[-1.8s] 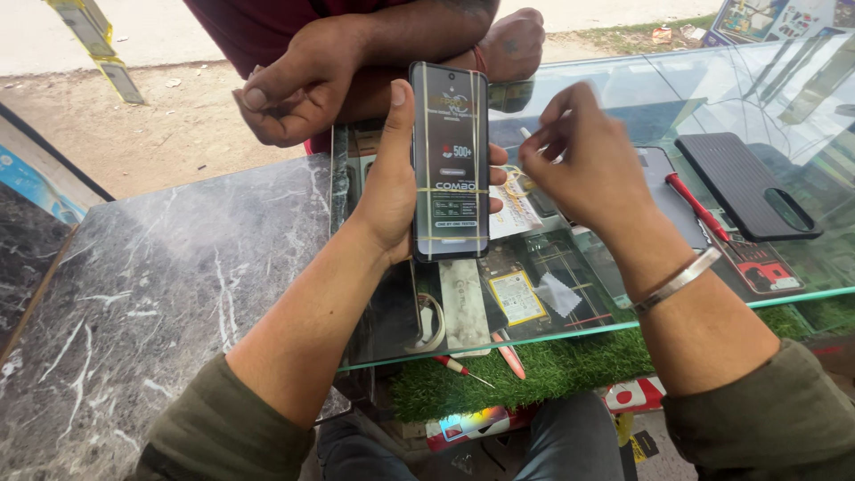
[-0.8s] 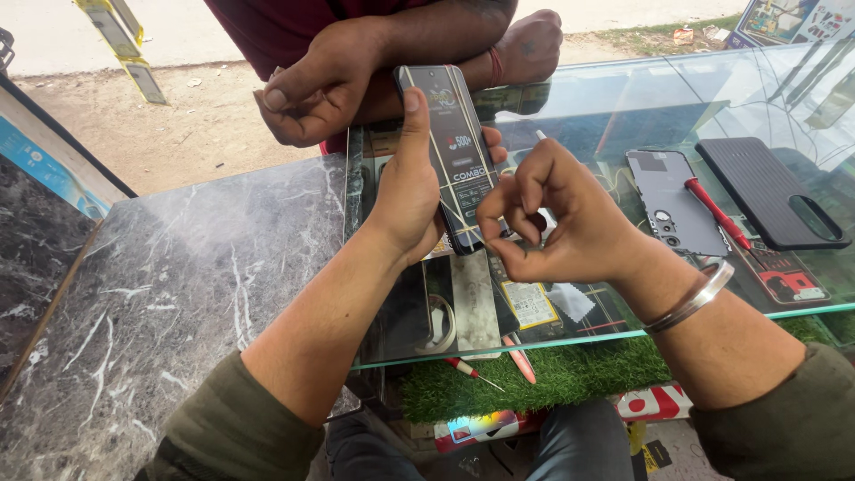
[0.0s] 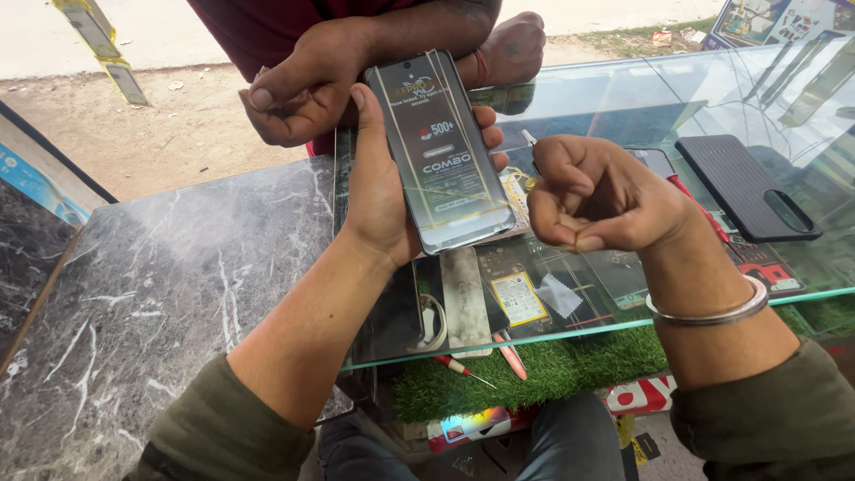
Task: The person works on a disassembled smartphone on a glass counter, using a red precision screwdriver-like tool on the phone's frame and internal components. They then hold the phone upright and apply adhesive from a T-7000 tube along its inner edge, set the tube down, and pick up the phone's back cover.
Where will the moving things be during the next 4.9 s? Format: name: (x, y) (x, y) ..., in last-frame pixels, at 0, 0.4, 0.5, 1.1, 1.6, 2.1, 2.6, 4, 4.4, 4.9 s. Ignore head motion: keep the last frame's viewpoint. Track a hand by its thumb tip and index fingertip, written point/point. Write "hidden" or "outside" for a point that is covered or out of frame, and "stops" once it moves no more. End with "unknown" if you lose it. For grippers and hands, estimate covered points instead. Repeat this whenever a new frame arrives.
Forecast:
smartphone without back cover: (440, 151) (425, 141) (422, 139) (426, 145) (431, 159) (422, 151) (425, 142) (508, 137) (534, 153) (405, 131)
yellow rubber band: (465, 136) (451, 129) (450, 129) (448, 134) (450, 139) (443, 140) (446, 126) hidden hidden hidden
yellow rubber band: (405, 154) (397, 148) (397, 146) (409, 152) (426, 168) (406, 165) (422, 175) hidden hidden (403, 164)
left hand: (349, 92)/(470, 93) (336, 95)/(448, 75) (339, 98)/(458, 92) (364, 92)/(460, 112) (385, 100)/(436, 107) (351, 93)/(452, 116) (386, 96)/(426, 90) (536, 187)/(499, 98) (546, 200)/(527, 119) (383, 101)/(437, 97)
right hand: (583, 245)/(581, 191) (557, 216)/(564, 170) (526, 204)/(538, 173) (479, 227)/(488, 202) (470, 236)/(489, 184) (527, 189)/(556, 131) (499, 170)/(515, 143) (537, 98)/(612, 91) (556, 98)/(637, 97) (492, 168)/(531, 142)

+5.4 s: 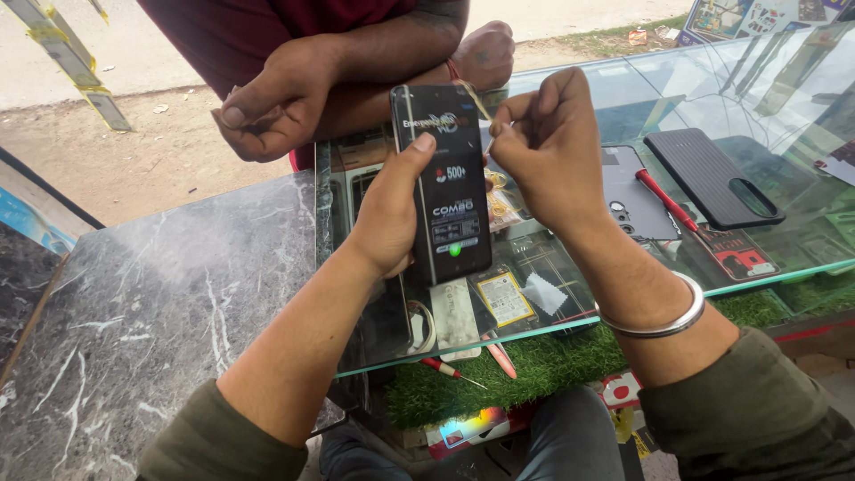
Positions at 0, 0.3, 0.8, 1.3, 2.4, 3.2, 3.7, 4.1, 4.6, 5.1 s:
smartphone without back cover: (444, 183) (465, 212) (421, 174) (391, 147) (446, 119) (437, 120) (404, 106) (401, 101) (418, 128) (455, 152)
yellow rubber band: (419, 200) (439, 217) (399, 174) hidden (474, 112) (464, 112) (431, 90) (432, 95) (475, 90) hidden
left hand: (423, 137)/(476, 153) (442, 138)/(504, 186) (353, 107)/(451, 121) (339, 114)/(400, 108) (407, 127)/(386, 73) (413, 123)/(425, 109) (394, 116)/(411, 117) (398, 117)/(412, 114) (402, 122)/(415, 116) (440, 142)/(439, 122)
right hand: (499, 129)/(541, 105) (543, 93)/(589, 80) (504, 161)/(506, 152) (419, 247)/(432, 154) (497, 147)/(465, 125) (491, 154)/(459, 129) (480, 141)/(496, 131) (471, 159)/(486, 157) (499, 147)/(514, 149) (502, 167)/(515, 162)

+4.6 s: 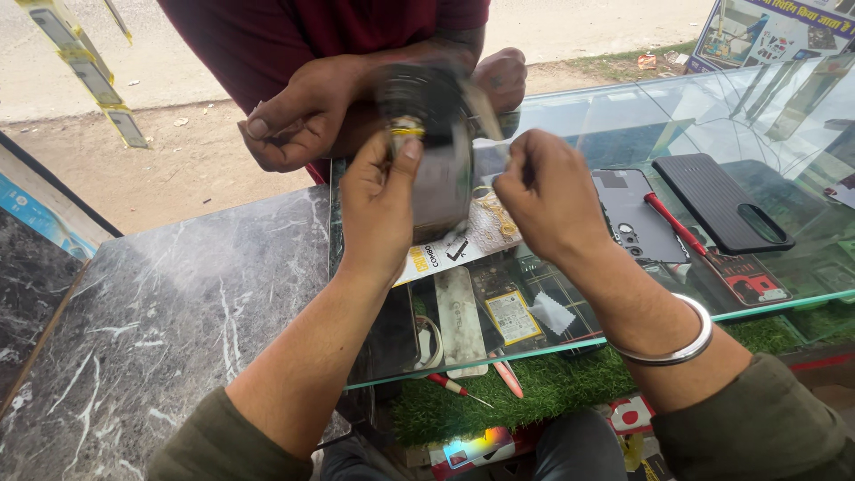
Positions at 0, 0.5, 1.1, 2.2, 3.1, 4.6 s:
smartphone without back cover: (430, 150) (466, 173) (484, 177) (494, 155) (439, 180) (412, 164)
left hand: (416, 145)/(428, 138) (451, 164)/(451, 145) (476, 194)/(468, 147) (488, 235)/(469, 148) (383, 173)/(459, 175) (355, 170)/(430, 155)
right hand: (509, 170)/(523, 171) (512, 189)/(524, 184) (516, 134)/(508, 141) (520, 124)/(518, 120) (588, 158)/(595, 153) (538, 153)/(546, 153)

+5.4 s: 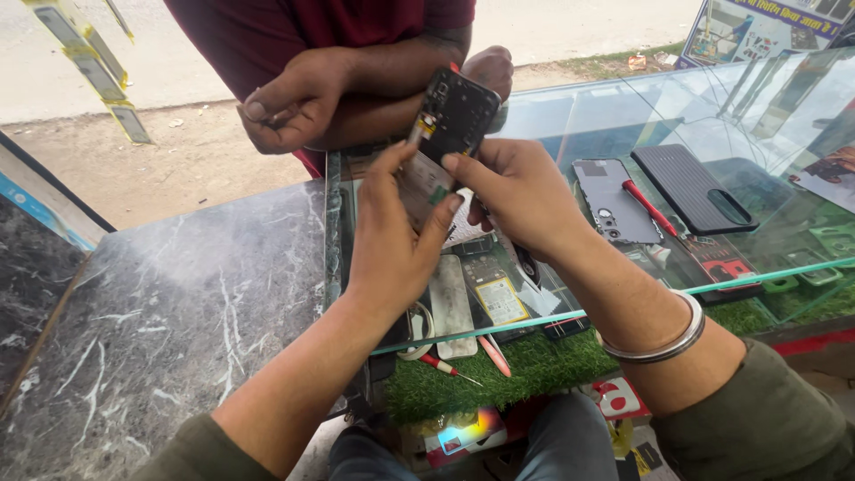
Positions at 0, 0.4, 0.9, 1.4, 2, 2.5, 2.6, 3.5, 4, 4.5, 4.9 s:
smartphone without back cover: (444, 147) (448, 166) (430, 174) stops
black T-7000 adhesive tube: (524, 259) (543, 205) (539, 161) (470, 93) (484, 94) (466, 111) stops
left hand: (454, 202)/(403, 146) (393, 99)/(469, 122) (417, 142)/(451, 116) (374, 118)/(448, 116) (386, 124)/(449, 123) stops
right hand: (448, 158)/(455, 185) (479, 139)/(471, 168) (558, 123)/(560, 71) (487, 90)/(479, 69) (484, 118)/(496, 93) (474, 123)/(481, 103) stops

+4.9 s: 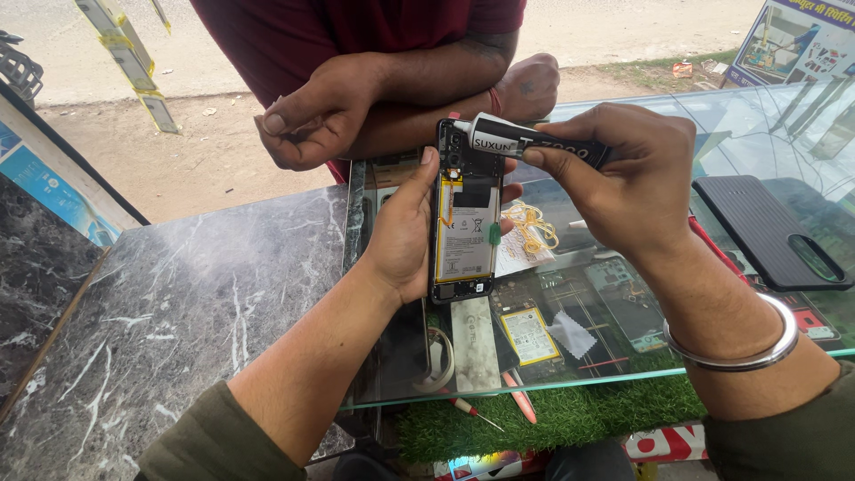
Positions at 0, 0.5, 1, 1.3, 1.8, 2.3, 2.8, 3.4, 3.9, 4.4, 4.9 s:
smartphone without back cover: (466, 210) (466, 209) (462, 208) (459, 206) (452, 204) (450, 202) (445, 200) (449, 203) (451, 203) (456, 206) (462, 210)
black T-7000 adhesive tube: (529, 142) (534, 141) (540, 142) (542, 140) (549, 135) (556, 133) (555, 136) (554, 135) (549, 137) (545, 141) (543, 144)
left hand: (425, 147)/(498, 152) (422, 145)/(498, 152) (415, 144)/(492, 147) (412, 142)/(489, 143) (403, 138)/(480, 137) (399, 137)/(476, 135) (391, 135)/(468, 128) (399, 136)/(473, 130) (399, 138)/(475, 136) (407, 142)/(481, 142) (416, 145)/(489, 147)
right hand: (530, 149)/(544, 132) (537, 148)/(549, 135) (540, 148)/(554, 136) (544, 142)/(556, 132) (548, 139)/(560, 132) (553, 137)/(564, 130) (552, 140)/(562, 132) (552, 140)/(563, 134) (549, 141)/(560, 134) (547, 143)/(556, 138) (543, 148)/(553, 140)

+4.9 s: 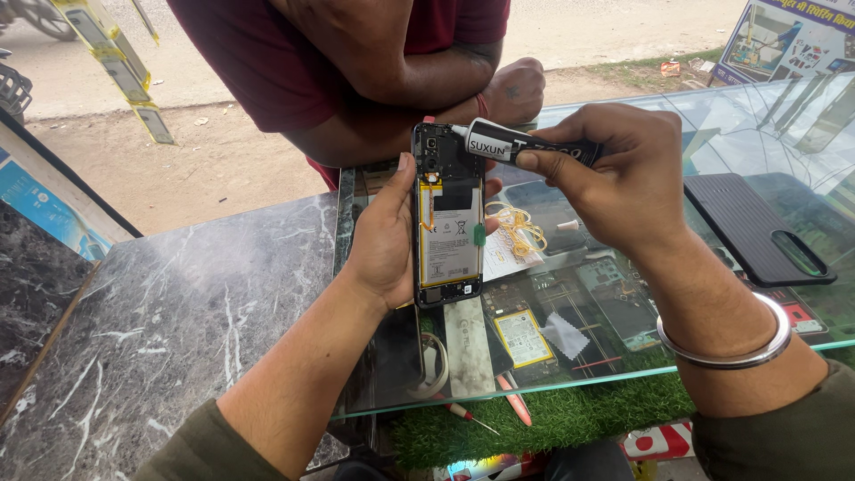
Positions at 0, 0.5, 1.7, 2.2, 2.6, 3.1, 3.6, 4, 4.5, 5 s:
smartphone without back cover: (449, 215) (452, 217) (434, 208) (430, 205) (432, 207) (432, 208) (431, 207) stops
black T-7000 adhesive tube: (525, 147) (524, 149) (537, 142) (524, 165) (528, 188) (533, 208) (535, 230) (537, 248) (540, 272) (543, 289)
left hand: (400, 152)/(473, 151) (406, 153)/(480, 159) (379, 145)/(454, 135) (375, 145)/(448, 138) (376, 145)/(454, 135) (373, 145)/(455, 134) (372, 148)/(450, 132) (370, 148)/(448, 132) stops
right hand: (526, 151)/(535, 143) (526, 154)/(534, 147) (535, 148)/(546, 140) (530, 172)/(542, 162) (536, 198)/(549, 186) (542, 219)/(556, 209) (547, 241)/(560, 230) (551, 258)/(559, 246) (554, 285)/(567, 277) (564, 304)/(567, 293)

